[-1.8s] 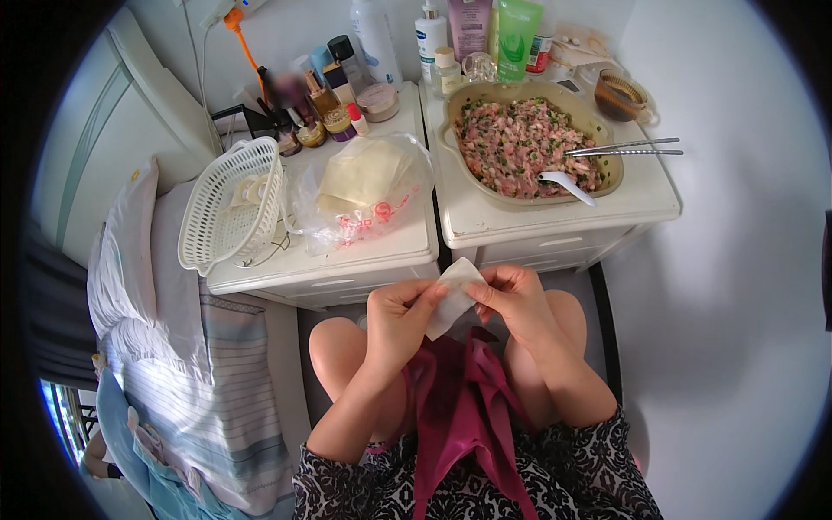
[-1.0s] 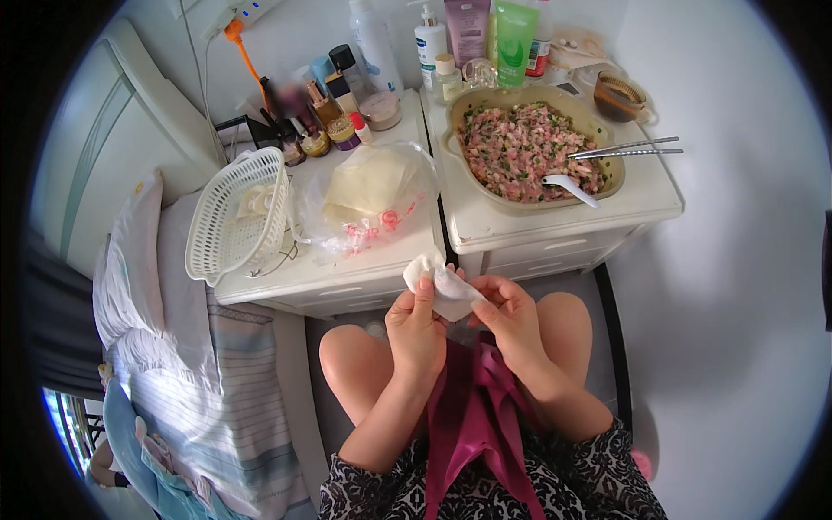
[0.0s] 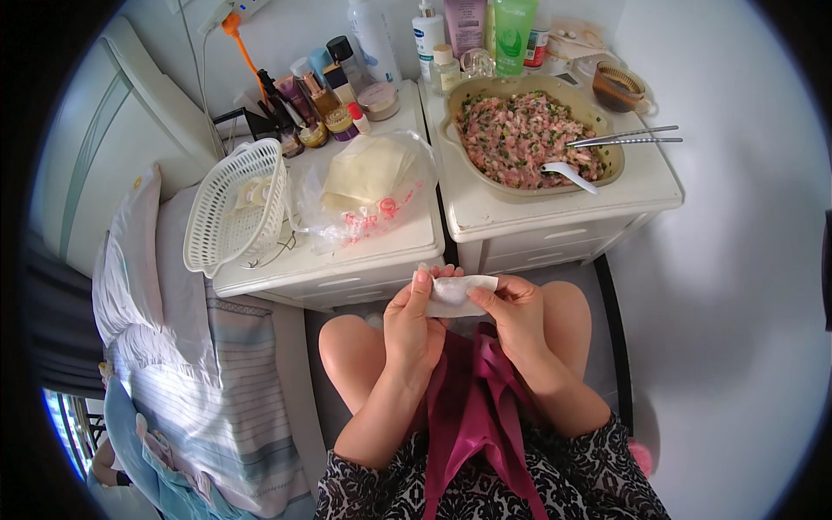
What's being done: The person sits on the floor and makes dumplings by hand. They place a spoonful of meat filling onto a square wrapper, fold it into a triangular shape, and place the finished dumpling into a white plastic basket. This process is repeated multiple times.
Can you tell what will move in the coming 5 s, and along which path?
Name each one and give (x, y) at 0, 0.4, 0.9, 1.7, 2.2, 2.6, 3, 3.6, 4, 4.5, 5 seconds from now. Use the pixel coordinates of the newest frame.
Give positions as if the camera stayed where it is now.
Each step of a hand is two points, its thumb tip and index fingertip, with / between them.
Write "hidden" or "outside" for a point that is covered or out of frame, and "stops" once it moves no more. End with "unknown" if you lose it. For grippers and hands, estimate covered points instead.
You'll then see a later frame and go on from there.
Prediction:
white filled dumpling: (456, 294) (453, 297) (455, 298) (456, 299) (465, 296) (472, 288) (474, 282) (503, 238) (490, 235) (483, 243) (484, 245)
left hand: (419, 272)/(438, 271) (416, 273)/(434, 271) (419, 274)/(439, 271) (457, 313)/(449, 279) (433, 270)/(454, 274) (433, 260)/(466, 258) (441, 271)/(459, 251) (476, 220)/(498, 208) (461, 215)/(483, 203) (451, 218)/(478, 206) (449, 218)/(479, 207)
right hand: (473, 293)/(473, 285) (461, 305)/(470, 281) (468, 292)/(470, 278) (472, 299)/(472, 283) (490, 283)/(487, 278) (505, 272)/(500, 271) (518, 264)/(514, 264) (522, 146)/(492, 120) (530, 152)/(497, 106) (531, 240)/(479, 182) (537, 240)/(504, 187)

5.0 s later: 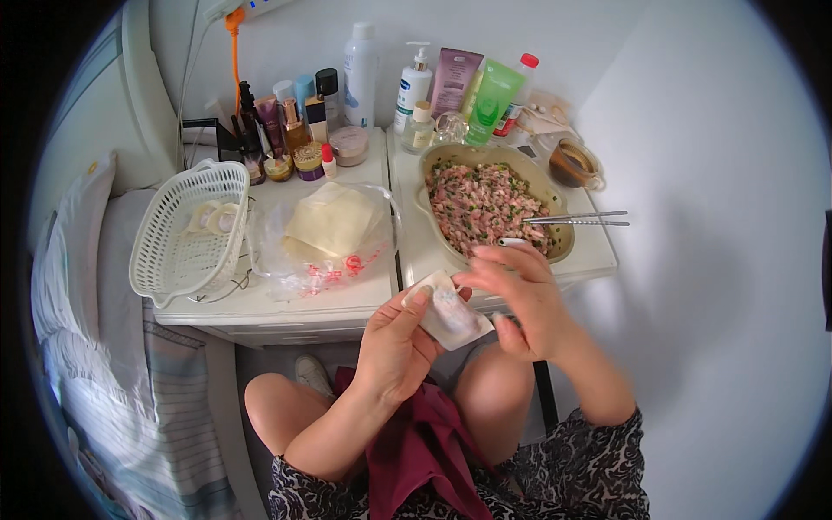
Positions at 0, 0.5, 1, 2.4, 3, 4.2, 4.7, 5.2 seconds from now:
white filled dumpling: (450, 313) (422, 321) (415, 331) (418, 327) (413, 343) (407, 386) (403, 400) (395, 395)
left hand: (420, 286)/(446, 277) (387, 309)/(405, 288) (384, 321)/(407, 306) (382, 323)/(399, 301) (379, 332)/(398, 324) (391, 376)/(400, 371) (393, 391)/(401, 386) (393, 380)/(395, 381)
right hand: (498, 312)/(478, 264) (452, 326)/(449, 313) (508, 263)/(507, 221) (446, 331)/(440, 320) (445, 333)/(434, 326) (418, 372)/(415, 366) (409, 385)/(413, 371) (417, 342)/(401, 355)

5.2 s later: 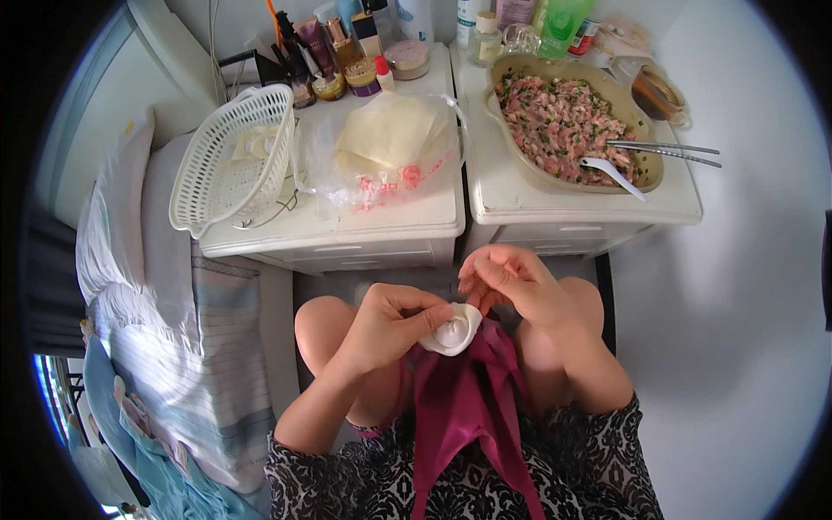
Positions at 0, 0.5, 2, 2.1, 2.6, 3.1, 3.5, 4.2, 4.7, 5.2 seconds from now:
white filled dumpling: (451, 329) (448, 287) (229, 176) (230, 182) (220, 176) stops
square dumpling wrapper: hidden hidden hidden hidden hidden hidden hidden (393, 134) (397, 128) (379, 99)
left hand: (449, 312)/(452, 313) (432, 272)/(435, 269) (228, 164)/(231, 163) (231, 169)/(233, 168) (195, 133)/(197, 108) (389, 221)/(389, 195) (369, 174)/(370, 151) (362, 116)/(363, 92) (375, 104)/(370, 87) (336, 85)/(350, 95)
right hand: (481, 269)/(462, 283) (456, 302)/(453, 268) (469, 292)/(457, 271) (467, 299)/(454, 276) (461, 276)/(464, 267) (409, 106)/(412, 101) (409, 112)/(406, 108) (410, 105)/(410, 100) (397, 89)/(401, 88) (386, 68)/(397, 68)

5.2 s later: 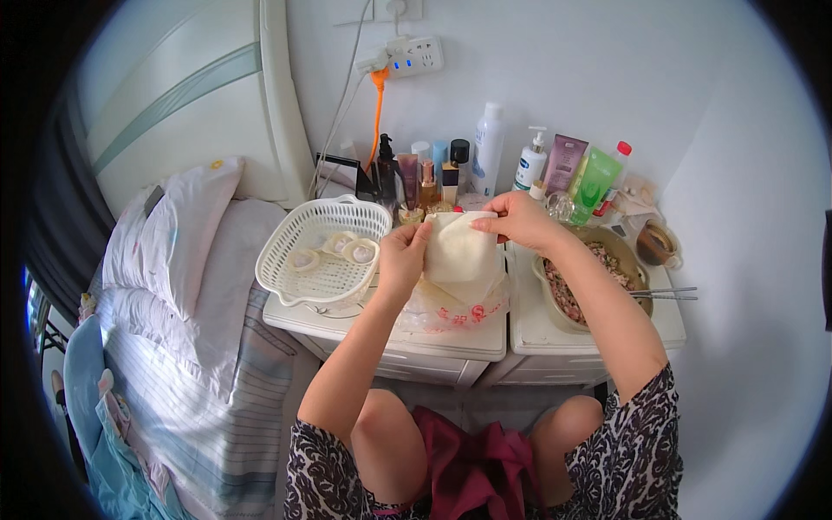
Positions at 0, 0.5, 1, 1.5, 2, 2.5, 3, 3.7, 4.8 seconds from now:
square dumpling wrapper: (460, 247) (452, 297) (537, 377) (562, 395) (545, 387) (544, 392) (550, 389) (551, 389) (561, 372)
white plastic spoon: (612, 317) (612, 317) (613, 317) (583, 232) (603, 291) (571, 278) (601, 294) (614, 291) (608, 309)
left hand: (428, 225)/(434, 235) (399, 296)/(448, 265) (537, 388)/(541, 354) (558, 369)/(572, 373) (541, 360)/(558, 369) (539, 365)/(555, 373) (546, 363)/(561, 370) (546, 361)/(561, 368) (549, 336)/(577, 345)
right hand: (472, 226)/(477, 226) (481, 277)/(478, 273) (617, 346)/(623, 326) (597, 242)/(598, 235) (625, 304)/(627, 290) (591, 300)/(592, 288) (621, 324)/(622, 312) (633, 314)/(639, 300) (632, 302)/(627, 304)

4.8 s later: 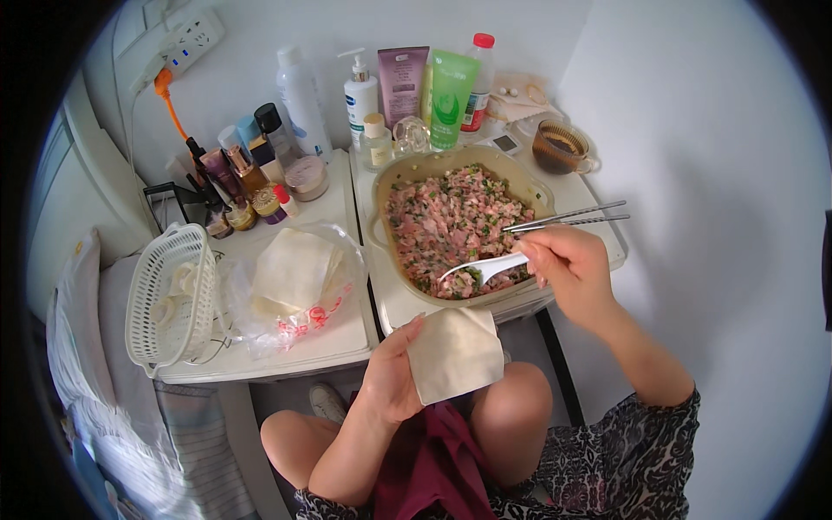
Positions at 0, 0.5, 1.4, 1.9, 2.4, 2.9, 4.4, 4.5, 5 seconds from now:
square dumpling wrapper: (456, 354) (446, 352) (428, 366) (427, 363) (427, 377) (427, 404) (420, 418) (422, 423) (425, 401)
white plastic spoon: (491, 266) (490, 230) (443, 355) (458, 355) (505, 256) (510, 267) stops
left hand: (422, 317)/(467, 315) (405, 312)/(457, 313) (382, 332)/(431, 320) (386, 334)/(434, 321) (375, 342)/(437, 330) (387, 370)/(444, 364) (391, 412)/(423, 379) (397, 416)/(428, 384) (418, 413)/(428, 383)
right hand: (528, 247)/(523, 249) (533, 199)/(525, 212) (492, 384)/(491, 375) (514, 382)/(515, 373) (535, 283)/(538, 266) (461, 423)/(450, 421) (440, 399)/(441, 386) (440, 413)/(436, 403) (447, 394)/(448, 387)

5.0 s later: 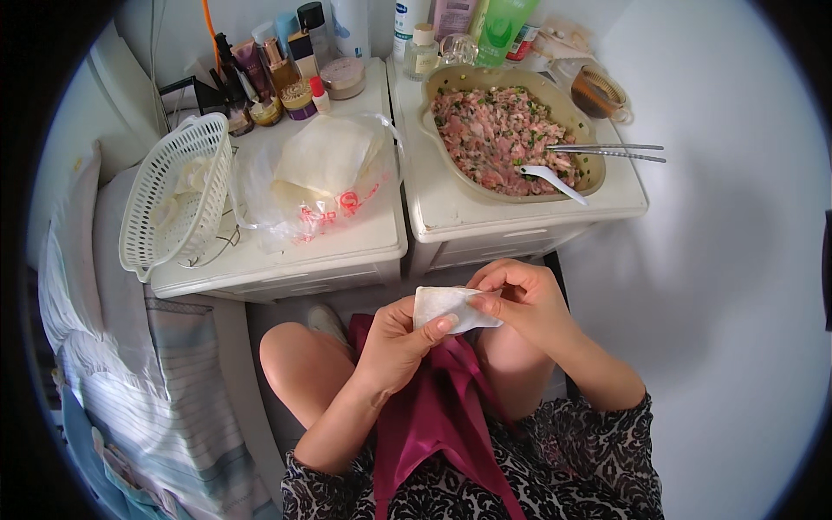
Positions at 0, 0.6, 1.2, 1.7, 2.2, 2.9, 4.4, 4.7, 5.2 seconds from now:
square dumpling wrapper: (454, 309) (463, 331) (453, 312) (450, 282) (453, 292) (444, 299) (438, 296) (447, 306) (439, 293)
left hand: (447, 319)/(458, 290) (454, 314)/(464, 308) (448, 296)/(451, 288) (436, 283)/(437, 279) (441, 280)/(447, 279) (439, 282)/(442, 278) (402, 283)/(417, 281) (412, 292)/(432, 288) (444, 302)/(446, 282)
right hand: (477, 303)/(478, 296) (477, 311)/(475, 305) (471, 287)/(468, 279) (459, 284)/(457, 270) (467, 279)/(461, 272) (458, 265)/(455, 268) (463, 267)/(459, 268) (458, 269)/(452, 273) (445, 278)/(450, 281)

